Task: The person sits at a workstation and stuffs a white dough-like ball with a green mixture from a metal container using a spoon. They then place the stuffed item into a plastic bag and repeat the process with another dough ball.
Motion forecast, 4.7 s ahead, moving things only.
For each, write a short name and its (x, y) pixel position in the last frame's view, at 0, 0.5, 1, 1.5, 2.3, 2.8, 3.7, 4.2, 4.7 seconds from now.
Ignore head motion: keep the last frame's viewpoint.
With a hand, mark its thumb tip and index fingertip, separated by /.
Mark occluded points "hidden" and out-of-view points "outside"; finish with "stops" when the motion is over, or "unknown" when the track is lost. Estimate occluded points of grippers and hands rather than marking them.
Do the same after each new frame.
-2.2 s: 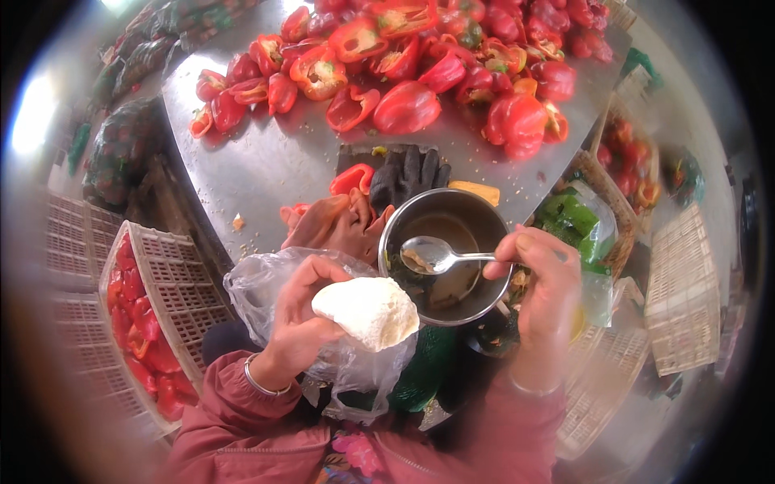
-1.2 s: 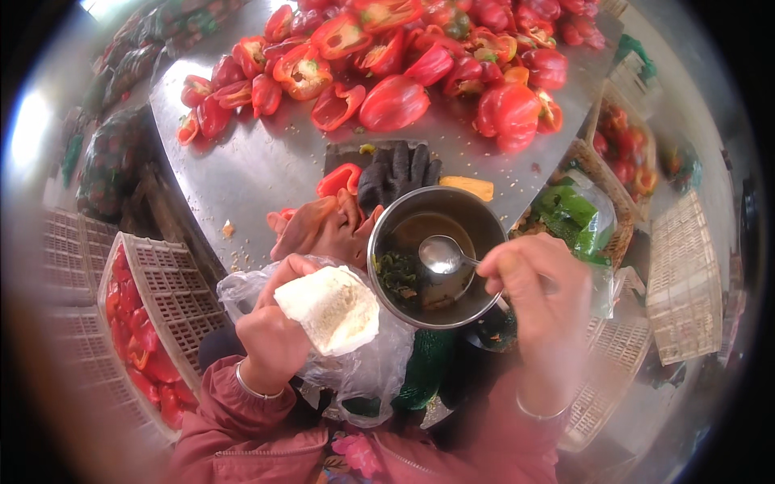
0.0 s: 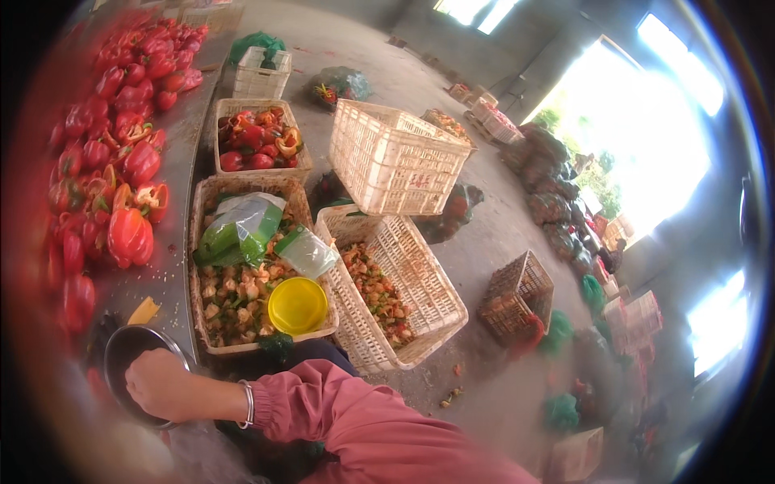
white steamed bun: (136, 448) (159, 445) (161, 456) (156, 455) (167, 453) outside outside outside hidden
metal spoon: hidden (142, 377) (155, 346) (162, 343) (199, 395) (174, 393) (145, 389) (162, 399) (164, 398)
left hand: (115, 423)/(119, 391) (131, 461)/(132, 432) (146, 476)/(137, 442) (142, 476)/(135, 445) (183, 482)/(147, 450) outside outside outside unknown
right hand: (130, 382)/(143, 387) (135, 354)/(140, 370) (156, 298)/(159, 323) (168, 288)/(171, 313) (187, 290)/(204, 340) (215, 453)/outside (148, 379)/(157, 377) (182, 403)/(176, 393) (175, 380)/(163, 370)

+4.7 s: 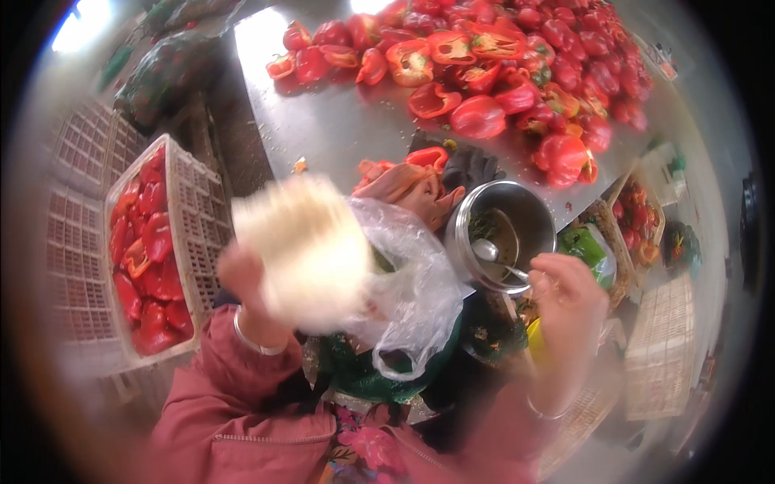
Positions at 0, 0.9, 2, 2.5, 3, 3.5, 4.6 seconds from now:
white steamed bun: (303, 252) (226, 165) (279, 141) (310, 153) (357, 150) (367, 149) (380, 175)
left hand: (231, 253)/(305, 195) (195, 196)/(214, 149) (269, 176)/(262, 132) (291, 181)/(314, 145) (327, 176)/(354, 149) (323, 170)/(365, 158) (351, 204)/(375, 191)
right hand: (533, 277)/(540, 263) (522, 254)/(538, 246) (546, 217)/(537, 214) (555, 217)/(543, 227) (566, 234)/(546, 231) (566, 225)/(553, 223) (561, 233)/(564, 219)

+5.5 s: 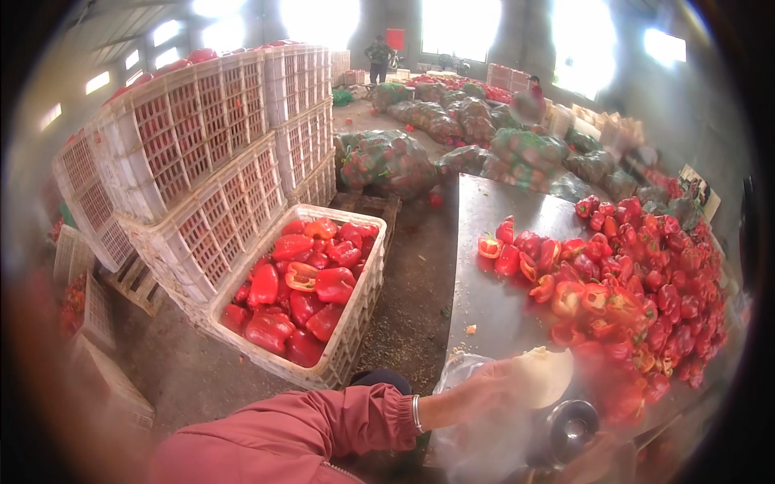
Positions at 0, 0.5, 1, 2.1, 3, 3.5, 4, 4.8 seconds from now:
white steamed bun: (542, 375) (544, 368) (547, 375) outside outside (506, 363) (492, 364) (514, 393)
metal spoon: hidden hidden hidden hidden hidden (583, 437) (578, 444) (559, 428)
left hand: (519, 373)/(534, 367) (519, 371)/(535, 353) (515, 374)/(534, 361) outside outside (491, 340)/(510, 333) (491, 330)/(507, 341) (503, 370)/(526, 369)

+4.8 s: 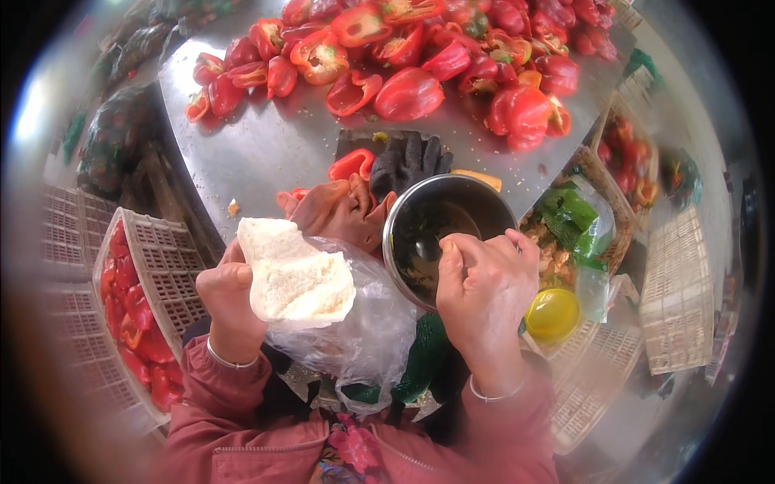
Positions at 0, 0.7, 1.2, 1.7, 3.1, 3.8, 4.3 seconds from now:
white steamed bun: (294, 276) (340, 278) (352, 273) (404, 287) (367, 478) (350, 448) (198, 220)
metal spoon: (429, 250) (450, 240) (500, 222) (552, 254) (536, 439) (453, 244) (515, 233)
left hand: (237, 279)/(283, 226) (285, 275)/(334, 233) (313, 296)/(324, 239) (375, 326)/(370, 267) (338, 479)/(354, 455) (309, 466)/(338, 437) (149, 247)/(184, 202)
right hand: (452, 244)/(447, 251) (486, 225)/(463, 228) (563, 224)/(542, 221) (630, 284)/(600, 273) (657, 366)/(627, 392) (487, 242)/(495, 243) (591, 261)/(549, 258)

